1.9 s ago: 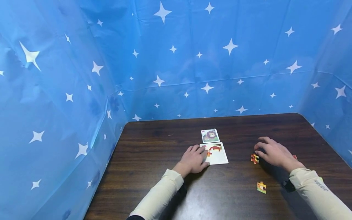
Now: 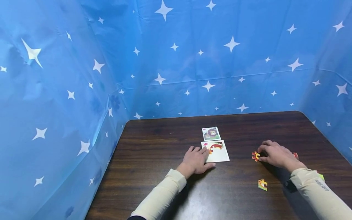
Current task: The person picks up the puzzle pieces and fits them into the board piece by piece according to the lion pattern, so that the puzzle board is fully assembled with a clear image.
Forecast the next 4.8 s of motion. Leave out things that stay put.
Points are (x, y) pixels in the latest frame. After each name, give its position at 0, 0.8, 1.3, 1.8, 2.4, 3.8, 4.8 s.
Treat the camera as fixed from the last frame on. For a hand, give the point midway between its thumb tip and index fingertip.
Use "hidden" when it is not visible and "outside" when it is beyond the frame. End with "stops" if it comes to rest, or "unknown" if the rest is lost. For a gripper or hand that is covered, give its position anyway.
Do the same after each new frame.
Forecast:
orange and red puzzle piece: (256, 156) (249, 151) (238, 149) (227, 149) (214, 150) stops
right hand: (248, 153) (241, 149) (231, 147) (221, 146) (211, 148) (218, 144) (223, 144)

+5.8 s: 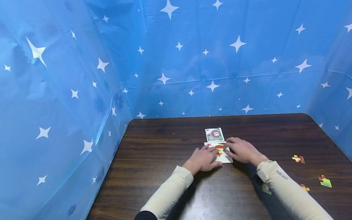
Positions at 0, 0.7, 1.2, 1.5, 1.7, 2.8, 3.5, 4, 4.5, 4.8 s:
right hand: (218, 147) (218, 147) (223, 146) (224, 145) (223, 145) (219, 145) (242, 141) (272, 143) (290, 148) (295, 154)

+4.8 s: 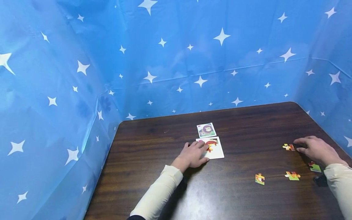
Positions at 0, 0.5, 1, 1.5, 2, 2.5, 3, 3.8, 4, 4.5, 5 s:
yellow and brown lion-face puzzle piece: (289, 147) (287, 146) (286, 146) (267, 141) (239, 143) (220, 146) (215, 147) stops
right hand: (285, 144) (281, 146) (279, 146) (260, 142) (233, 143) (217, 144) (211, 145) stops

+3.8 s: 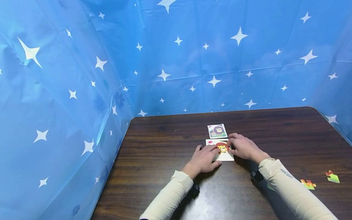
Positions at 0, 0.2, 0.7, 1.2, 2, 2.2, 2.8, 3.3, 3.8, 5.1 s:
yellow and green corner puzzle piece: (272, 185) (272, 185) (272, 185) (272, 185) (272, 185) (272, 185) (272, 185) (273, 184) (273, 184) (239, 156)
left hand: (214, 153) (213, 153) (216, 151) (217, 152) (218, 152) (218, 152) (219, 152) (215, 150) (212, 150) (206, 150)
right hand: (221, 146) (221, 146) (220, 145) (220, 144) (230, 142) (235, 144) (258, 162) (267, 177) (264, 182) (234, 155)

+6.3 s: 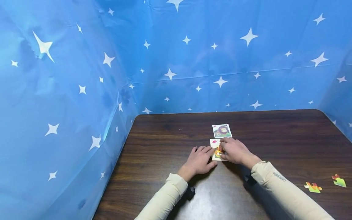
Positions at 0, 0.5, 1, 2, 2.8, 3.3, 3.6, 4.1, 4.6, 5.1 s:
right hand: (215, 151) (214, 152) (213, 151) (241, 143) (297, 168) (302, 179) (301, 180) (299, 181) (298, 182) (301, 182)

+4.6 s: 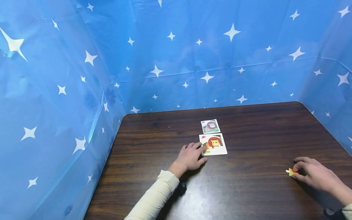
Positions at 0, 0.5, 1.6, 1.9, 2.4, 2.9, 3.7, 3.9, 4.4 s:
orange and lime green puzzle piece: (293, 172) (293, 173) (245, 149) (227, 148) (214, 150) stops
right hand: (282, 171) (284, 170) (239, 148) (223, 146) (210, 147) stops

